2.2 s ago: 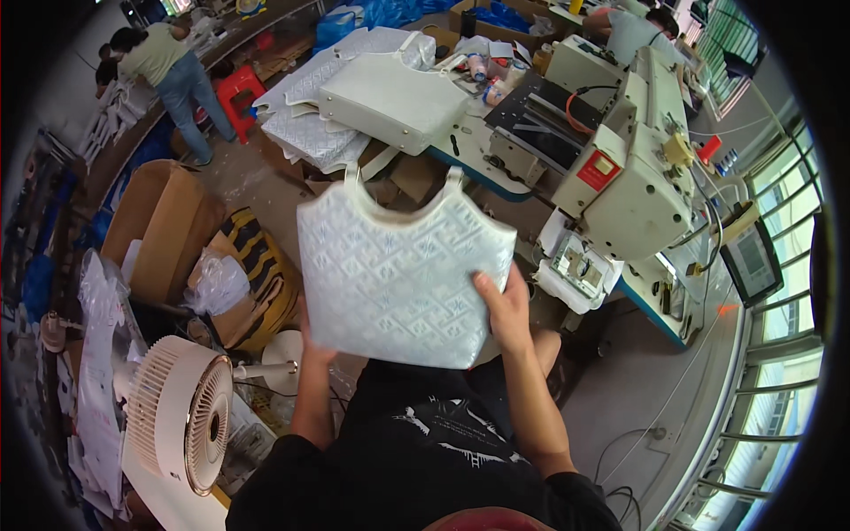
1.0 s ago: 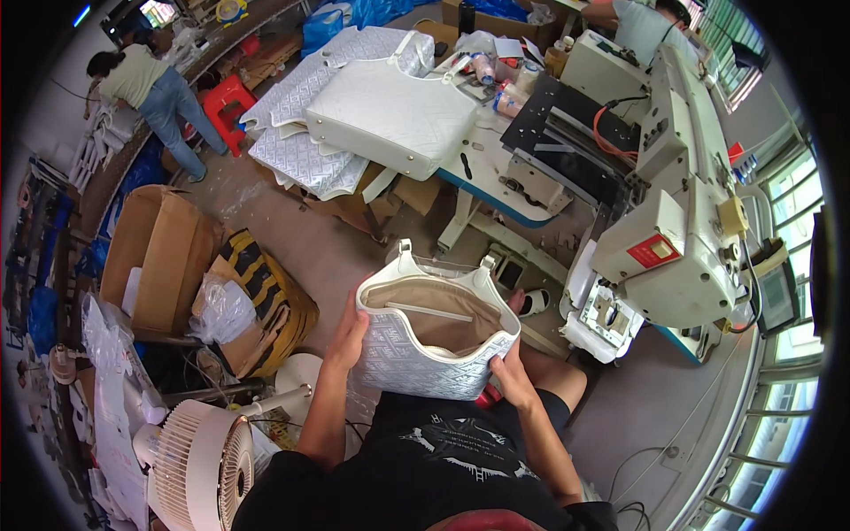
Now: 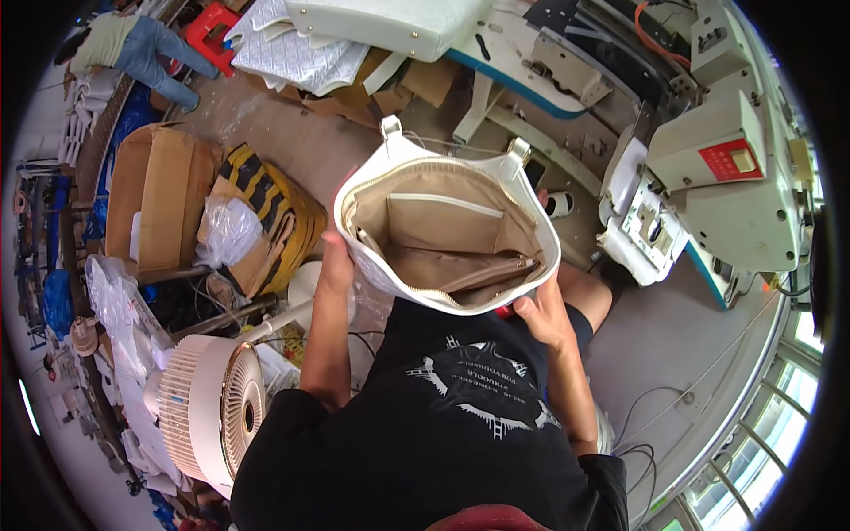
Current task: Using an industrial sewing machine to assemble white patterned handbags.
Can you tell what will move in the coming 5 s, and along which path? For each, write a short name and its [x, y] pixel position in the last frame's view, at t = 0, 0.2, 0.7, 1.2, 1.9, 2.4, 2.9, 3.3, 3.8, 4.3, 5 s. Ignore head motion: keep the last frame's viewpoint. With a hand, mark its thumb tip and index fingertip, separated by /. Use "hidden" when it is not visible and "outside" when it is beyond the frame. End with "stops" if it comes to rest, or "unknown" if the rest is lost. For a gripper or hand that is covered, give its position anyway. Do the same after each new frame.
white patterned handbag: [445, 232] [444, 236] [448, 253] [460, 255] [496, 271] [512, 272] [484, 265] [509, 292] [522, 304] stops
white handbag strap: hidden hidden hidden hidden hidden hidden hidden hidden hidden [594, 452] [631, 361]
left hand: [316, 233]/[354, 176] [315, 235]/[352, 184] [338, 222]/[365, 173] [342, 238]/[370, 182] [467, 200]/[460, 165] [508, 193]/[495, 159] [513, 222]/[530, 200] [561, 298]/[585, 285] [560, 326]/[590, 319] [555, 352]/[585, 351] [542, 315]/[560, 309]
right hand: [515, 303]/[540, 229] [513, 298]/[541, 225] [541, 268]/[559, 216] [534, 294]/[556, 243] [581, 294]/[592, 270] [604, 293]/[612, 276] [564, 314]/[588, 309] [577, 494]/[579, 499] [567, 503]/[564, 508] [597, 453]/[596, 457] [693, 410]/[697, 402]

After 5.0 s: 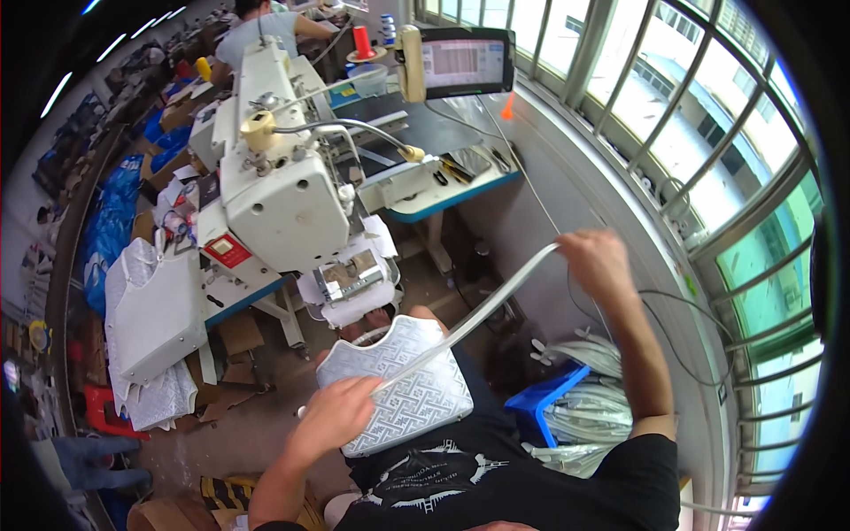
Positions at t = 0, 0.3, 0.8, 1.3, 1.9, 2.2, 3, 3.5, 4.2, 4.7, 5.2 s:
white handbag strap: [461, 327] [359, 227] [408, 221] [385, 195] [383, 197] [376, 205] [383, 189] hidden hidden hidden hidden
left hand: [370, 395]/[379, 377] [369, 355]/[397, 359] [418, 321]/[445, 323] [405, 337]/[420, 345] [389, 315]/[397, 330] [369, 292]/[402, 309] [390, 318]/[398, 328] [378, 316]/[358, 291] [384, 312]/[361, 287] stops
right hand: [571, 246]/[564, 239] [418, 138]/[408, 119] [396, 160]/[396, 154] [379, 121]/[371, 114] [383, 210]/[371, 200] [383, 274]/[369, 263] [386, 272]/[380, 264] [366, 201]/[363, 196] [361, 232]/[350, 223] [358, 236]/[349, 232] [362, 236]/[352, 232]

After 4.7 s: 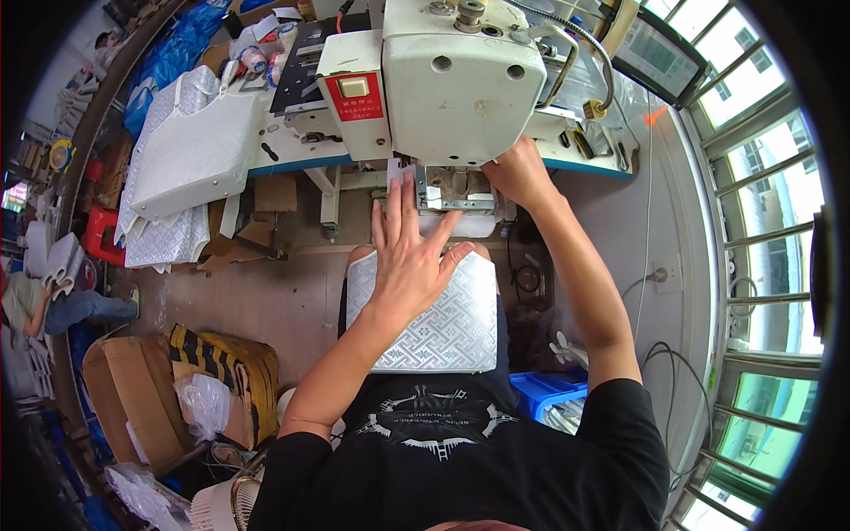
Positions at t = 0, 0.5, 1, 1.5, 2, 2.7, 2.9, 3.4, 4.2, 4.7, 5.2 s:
white patterned handbag: [429, 317] [429, 317] [429, 317] [429, 317] [429, 317] [429, 317] [429, 317] [429, 317] [427, 316] [413, 299] [420, 282]
left hand: [471, 249]/[454, 208] [471, 249]/[455, 209] [471, 247]/[454, 207] [472, 250]/[452, 210] [462, 247]/[445, 215] [471, 229]/[450, 186] [470, 230]/[448, 189] [473, 217]/[447, 193] [430, 287]/[421, 251] [395, 243]/[377, 238] [402, 209]/[382, 196]
right hand: [477, 153]/[470, 143] [481, 155]/[474, 146] [489, 154]/[480, 137] [476, 166]/[468, 155] [471, 166]/[461, 152] [476, 161]/[466, 150] [465, 161]/[457, 150] [471, 152]/[466, 142] [475, 259]/[476, 260] [490, 239]/[496, 233] [495, 200]/[504, 194]

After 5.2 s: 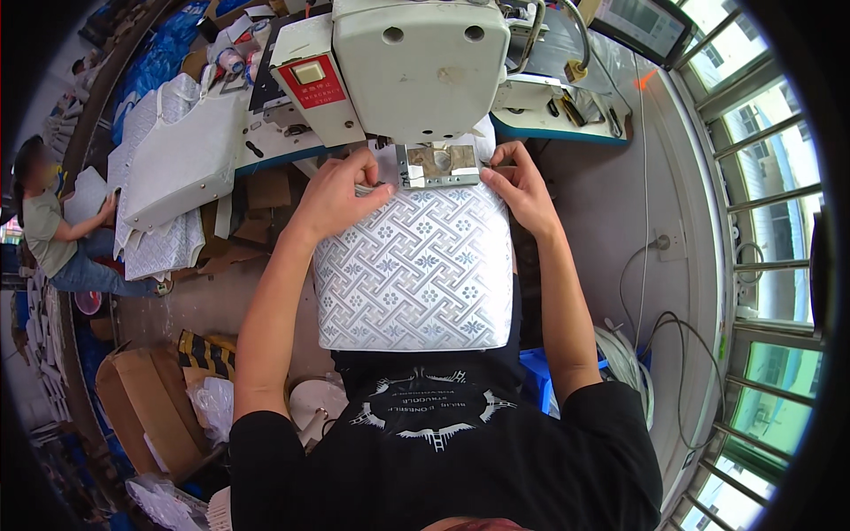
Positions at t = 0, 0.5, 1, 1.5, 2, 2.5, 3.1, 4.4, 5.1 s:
left hand: [387, 193]/[366, 182] [376, 195]/[355, 187] [387, 197]/[365, 198] [388, 197]/[364, 200] [366, 178]/[356, 176] [387, 193]/[366, 186] [387, 191]/[359, 185] [391, 179]/[388, 161] [426, 193]/[436, 168]
right hand: [482, 175]/[492, 168] [487, 176]/[491, 170] [492, 176]/[494, 167] [490, 174]/[494, 165] [492, 164]/[491, 157] [498, 161]/[501, 154] [489, 157]/[496, 150] [461, 157]/[449, 143] [441, 145]/[436, 132]

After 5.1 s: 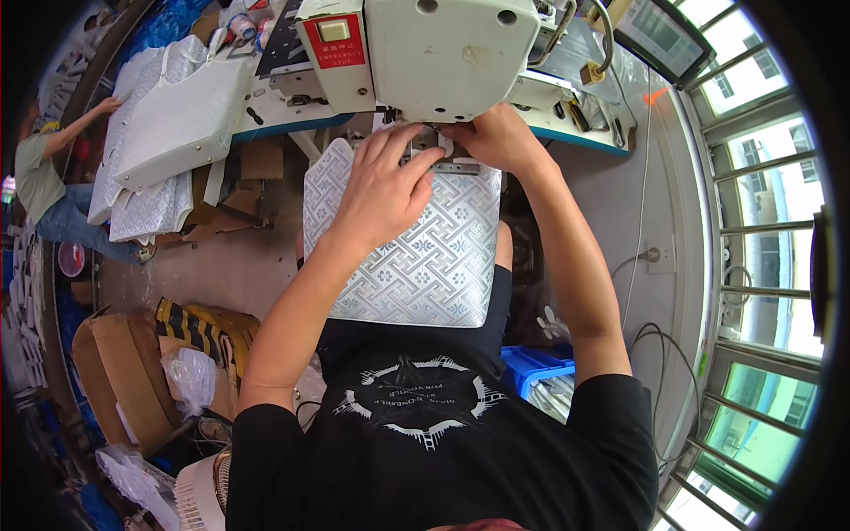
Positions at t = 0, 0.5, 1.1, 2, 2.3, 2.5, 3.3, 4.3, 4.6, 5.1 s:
left hand: [427, 175]/[439, 151] [442, 189]/[442, 155] [450, 198]/[447, 160] [443, 189]/[442, 153] [425, 174]/[430, 139] [424, 175]/[433, 144] [430, 174]/[435, 150] [408, 168]/[420, 140] [417, 190]/[427, 154] [297, 223]/[298, 199]
right hand: [447, 130]/[443, 117] [457, 135]/[446, 120] [459, 136]/[450, 121] [445, 137]/[433, 122] [448, 142]/[439, 133] [448, 136]/[439, 127] [464, 147]/[481, 139] [464, 124]/[472, 126] [466, 149]/[478, 142] [546, 125]/[539, 107]

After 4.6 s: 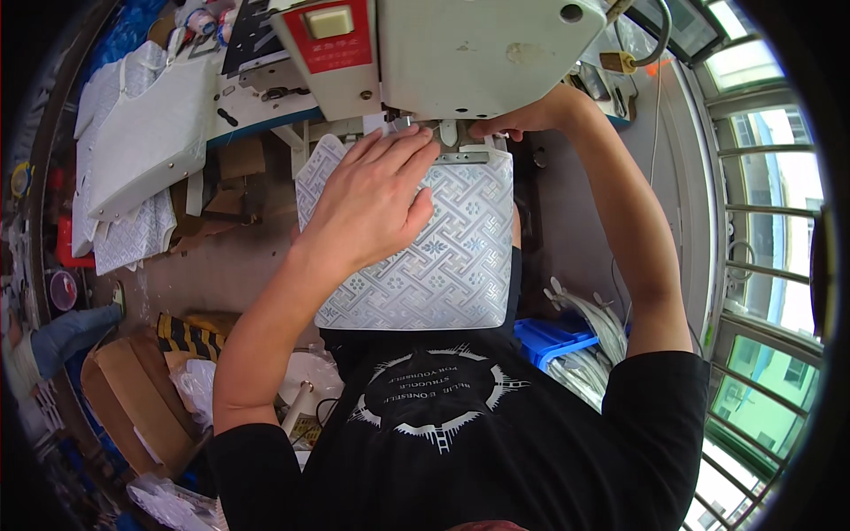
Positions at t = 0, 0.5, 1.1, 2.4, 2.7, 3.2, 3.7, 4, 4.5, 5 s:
white patterned handbag: [412, 239] [402, 232] [395, 232] [412, 247] [429, 271] [433, 256] [432, 256] [436, 262] stops
white handbag strap: [449, 131] [432, 129] [432, 129] [512, 54] [527, 63] [519, 59] [590, 128] [498, 178] [577, 164] [592, 162]
left hand: [422, 189]/[428, 147] [290, 233]/[286, 204] [320, 304]/[297, 261] [388, 337]/[319, 277] [390, 344]/[336, 283] [395, 319]/[350, 269] [383, 320]/[340, 265] [500, 314]/[528, 266] [439, 283]/[438, 284] [476, 262]/[474, 267]
right hand: [467, 134]/[478, 124] [562, 113]/[552, 91] [597, 75]/[542, 34] [508, 135]/[500, 161] [505, 175]/[501, 195] [544, 93]/[516, 90] [588, 172]/[567, 158] [528, 308]/[518, 286] [597, 167]/[600, 158] [593, 171]/[570, 134]

